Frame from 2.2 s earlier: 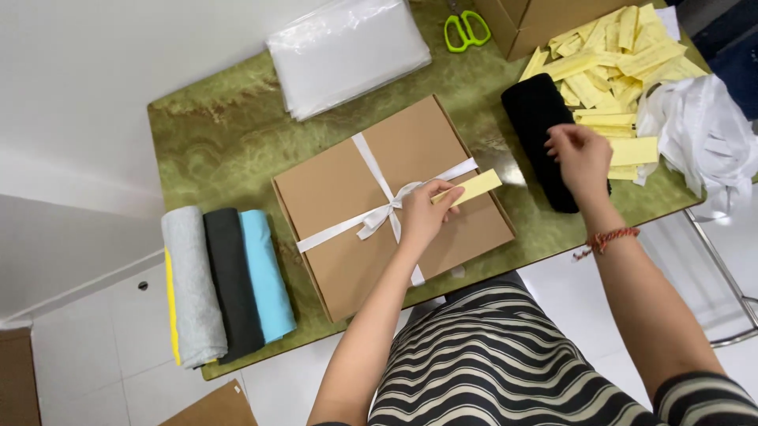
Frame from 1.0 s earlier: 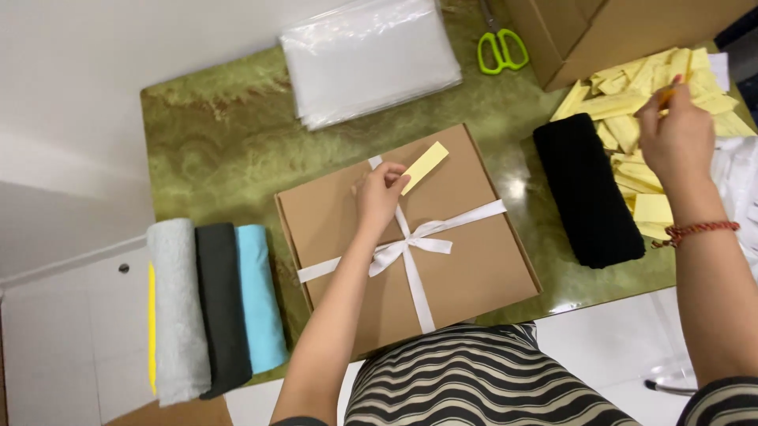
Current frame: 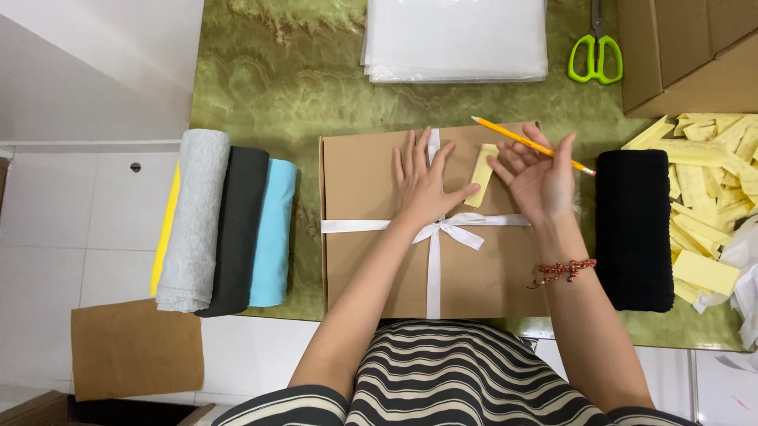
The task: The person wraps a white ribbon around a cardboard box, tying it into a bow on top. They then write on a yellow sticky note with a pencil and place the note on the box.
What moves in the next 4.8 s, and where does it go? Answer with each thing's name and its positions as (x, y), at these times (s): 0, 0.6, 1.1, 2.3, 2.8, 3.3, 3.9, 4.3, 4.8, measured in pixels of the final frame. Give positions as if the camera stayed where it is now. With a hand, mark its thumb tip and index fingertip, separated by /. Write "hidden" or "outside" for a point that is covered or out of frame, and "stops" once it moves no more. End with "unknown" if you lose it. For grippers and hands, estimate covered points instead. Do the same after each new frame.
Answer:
yellow pencil with pink eraser: (533, 146) (532, 159) (540, 179) (521, 181) (520, 179) (521, 181) (526, 178) (528, 177) (533, 175)
left hand: (480, 190)/(452, 144) (476, 200)/(468, 170) (462, 202)/(446, 161) (456, 199)/(444, 158) (454, 197)/(451, 163) stops
right hand: (576, 135)/(525, 127) (536, 144)/(511, 137) (504, 164)/(496, 157) (465, 187)/(464, 184) (466, 187)/(463, 185) (467, 185)/(467, 184) (472, 184)/(469, 184) (473, 184)/(472, 183) (480, 182)/(477, 181)

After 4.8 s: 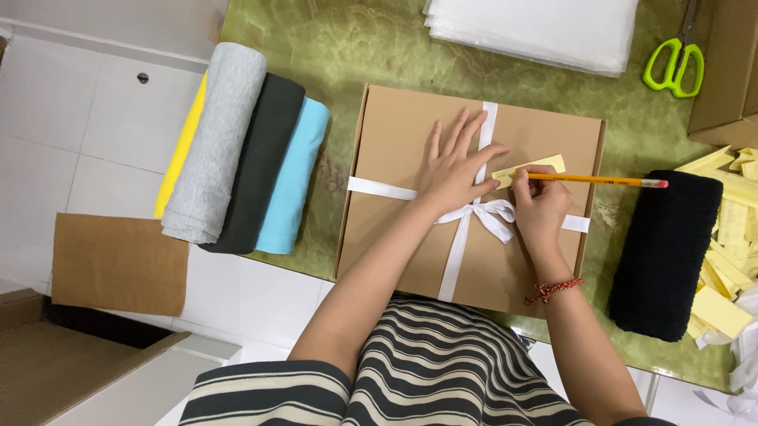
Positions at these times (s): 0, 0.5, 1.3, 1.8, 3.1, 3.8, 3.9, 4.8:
yellow pencil with pink eraser: (586, 179) (596, 176) (594, 174) (598, 173) (599, 181) (602, 179) (604, 180) (617, 169)
left hand: (497, 184)/(503, 150) (499, 185)/(503, 167) (499, 185)/(509, 177) stops
right hand: (525, 173)/(521, 172) (529, 168)/(525, 169) (530, 168)/(527, 168) (533, 170)/(529, 171) (538, 167)/(534, 167) (544, 166)/(540, 167) (543, 165)/(538, 167) (550, 160)/(546, 160)

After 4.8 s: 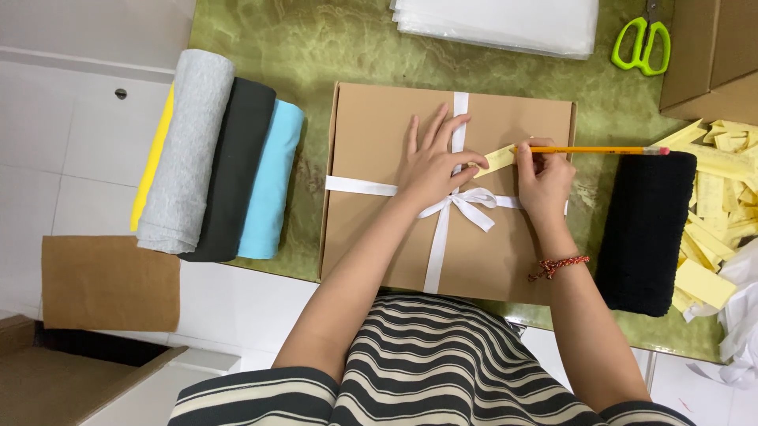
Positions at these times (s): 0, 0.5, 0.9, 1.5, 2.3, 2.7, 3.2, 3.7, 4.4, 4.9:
yellow pencil with pink eraser: (589, 149) (591, 143) (589, 151) (592, 148) (597, 151) (599, 149) (601, 148) (613, 169) (554, 164) (556, 165)
right hand: (524, 145)/(520, 145) (524, 144)/(522, 145) (526, 144)/(523, 143) (527, 142)/(525, 142) (532, 141)/(532, 139) (535, 141)/(532, 140) (538, 140)/(536, 138) (546, 140)/(545, 137) (491, 168)/(488, 165) (494, 167)/(491, 165)

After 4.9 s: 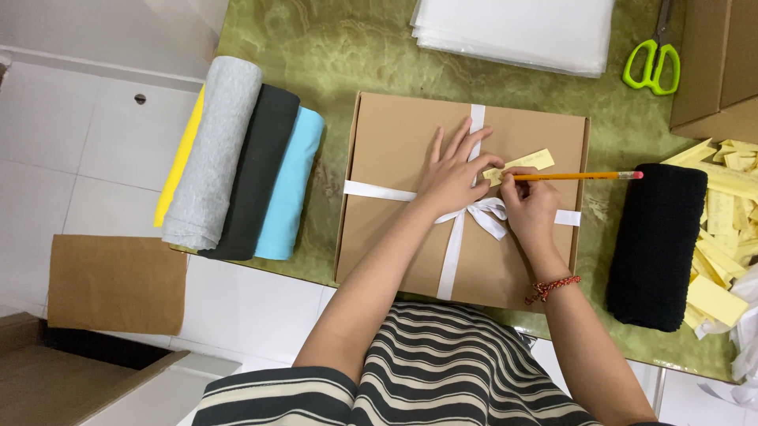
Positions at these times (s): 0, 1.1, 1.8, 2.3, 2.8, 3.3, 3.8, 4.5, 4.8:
yellow pencil with pink eraser: (570, 176) (617, 186) (599, 190) (575, 183) (572, 179) (577, 180) (579, 178) (583, 179) (585, 180)
right hand: (509, 177)/(506, 175) (547, 159)/(546, 154) (532, 174)/(531, 168) (513, 179)/(510, 175) (512, 179)/(511, 176) (516, 178)/(513, 175) (519, 177)/(515, 175) stops

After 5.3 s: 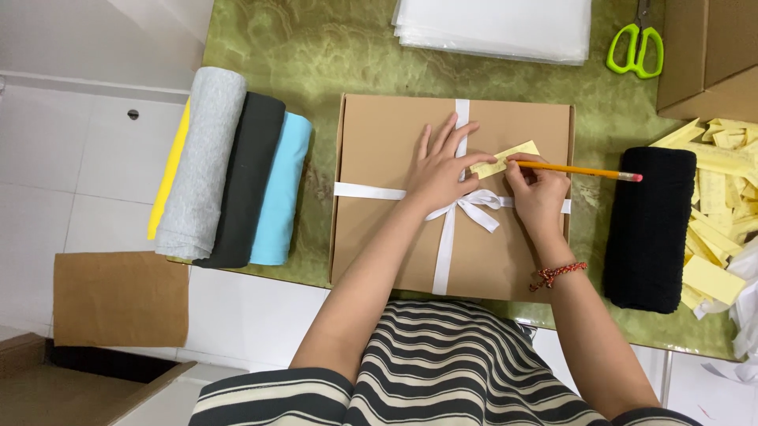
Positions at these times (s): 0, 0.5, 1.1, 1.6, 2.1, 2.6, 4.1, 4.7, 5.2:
yellow pencil with pink eraser: (573, 169) (575, 167) (580, 164) (594, 171) (619, 167) (591, 161) (592, 165) (598, 161) (601, 166)
right hand: (513, 165)/(509, 163) (515, 166)/(511, 163) (520, 163)/(514, 162) (526, 156)/(522, 152) (539, 152)/(540, 146) (523, 163)/(522, 159) (529, 159)/(527, 155) (530, 159)/(527, 156) (539, 159)/(536, 152)

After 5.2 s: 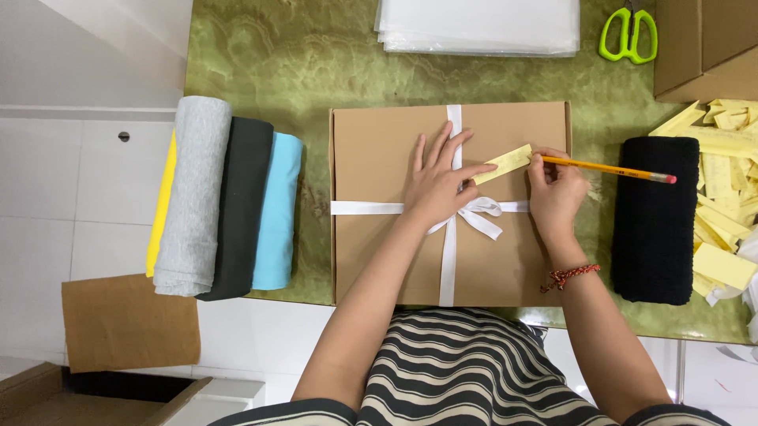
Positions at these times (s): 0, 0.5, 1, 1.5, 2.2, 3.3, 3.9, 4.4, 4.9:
folded yellow sticky note: (502, 163) (505, 164) (505, 166) (518, 165) (517, 163) (498, 164) (499, 171) (522, 168) (513, 177)
yellow pencil with pink eraser: (603, 168) (610, 169) (736, 187) (737, 214) (727, 197) (717, 224) stops
left hand: (470, 186)/(491, 170) (471, 188)/(494, 169) (469, 186)/(485, 159) (490, 184)/(489, 163) (503, 183)/(477, 136) (477, 171)/(467, 154) (471, 175)/(464, 161) (460, 172)/(443, 164) (459, 178)/(448, 174)
right hand: (537, 159)/(534, 152) (540, 156)/(541, 152) (695, 213)/(673, 239) (702, 236)/(689, 259) (697, 206)/(698, 212) (517, 162)/(528, 148) (515, 173)/(529, 159) (542, 169)/(544, 157) (538, 166)/(544, 151)

